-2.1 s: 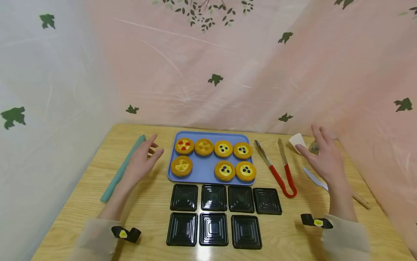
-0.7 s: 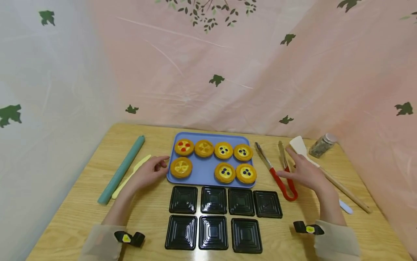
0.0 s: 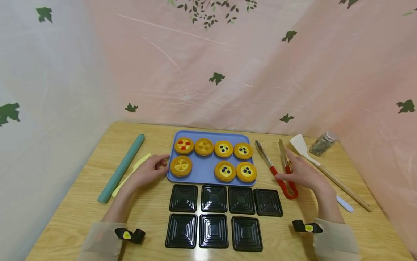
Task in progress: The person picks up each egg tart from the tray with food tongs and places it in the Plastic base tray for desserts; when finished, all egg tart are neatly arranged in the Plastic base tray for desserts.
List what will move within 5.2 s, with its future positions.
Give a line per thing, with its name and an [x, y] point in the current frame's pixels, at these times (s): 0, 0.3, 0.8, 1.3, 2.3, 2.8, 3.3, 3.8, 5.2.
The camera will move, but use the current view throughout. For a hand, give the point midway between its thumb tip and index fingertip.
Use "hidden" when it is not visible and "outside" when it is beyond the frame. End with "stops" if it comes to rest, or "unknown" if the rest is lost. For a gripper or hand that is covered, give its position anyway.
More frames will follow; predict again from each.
metal tongs with red handles: [279, 170] [279, 170] [279, 170] [279, 171] [290, 161] [283, 150] [263, 142] [245, 138] [210, 137]
right hand: [280, 162] [280, 164] [279, 166] [279, 166] [291, 160] [285, 151] [269, 146] [251, 141] [215, 137]

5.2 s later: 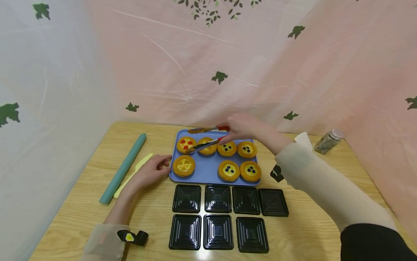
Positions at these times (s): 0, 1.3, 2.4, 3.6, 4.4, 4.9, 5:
metal tongs with red handles: [212, 136] [207, 139] [207, 140] [208, 140] [218, 145] [224, 160] [225, 161]
egg tart with red berries: [186, 145] [186, 145] [187, 145] [187, 141] [191, 142] [196, 156] [196, 158]
right hand: [218, 137] [214, 140] [214, 142] [214, 141] [225, 148] [231, 163] [233, 165]

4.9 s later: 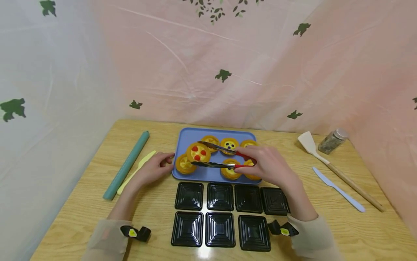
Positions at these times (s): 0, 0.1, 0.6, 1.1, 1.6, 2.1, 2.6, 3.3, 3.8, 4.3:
metal tongs with red handles: [227, 158] [228, 159] [225, 171] [222, 179] [220, 185] [220, 188] stops
egg tart with red berries: [199, 154] [199, 156] [194, 169] [190, 181] [189, 189] [190, 192] stops
right hand: [234, 162] [235, 163] [232, 173] [229, 182] [226, 187] stops

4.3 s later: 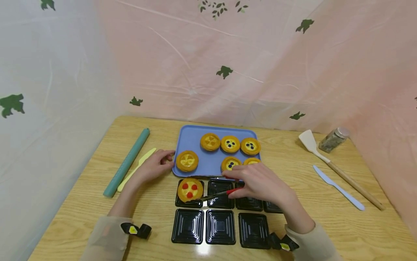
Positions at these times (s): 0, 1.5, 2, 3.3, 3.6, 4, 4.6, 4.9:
metal tongs with red handles: [220, 187] [222, 182] [237, 153] [233, 140] stops
right hand: [226, 186] [230, 183] [244, 155] [240, 142] stops

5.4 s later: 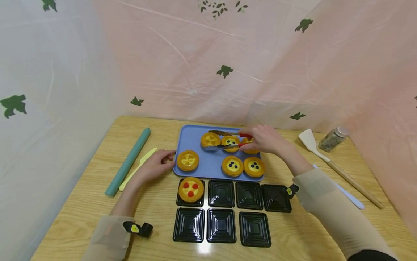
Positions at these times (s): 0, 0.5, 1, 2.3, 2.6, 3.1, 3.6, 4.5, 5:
metal tongs with red handles: [233, 141] [234, 137] [242, 145] [255, 183] [255, 185] [253, 188] stops
egg tart with yellow fruit pieces: [210, 141] [210, 136] [213, 141] [224, 184] [224, 187] [223, 190] stops
right hand: [240, 143] [241, 140] [248, 149] [262, 186] [262, 188] stops

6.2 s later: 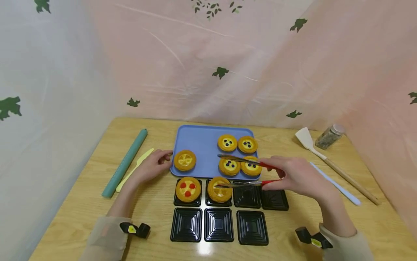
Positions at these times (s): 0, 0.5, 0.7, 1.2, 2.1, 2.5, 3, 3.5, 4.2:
metal tongs with red handles: [253, 173] [254, 143] [255, 143] [251, 146] stops
right hand: [260, 176] [260, 148] stops

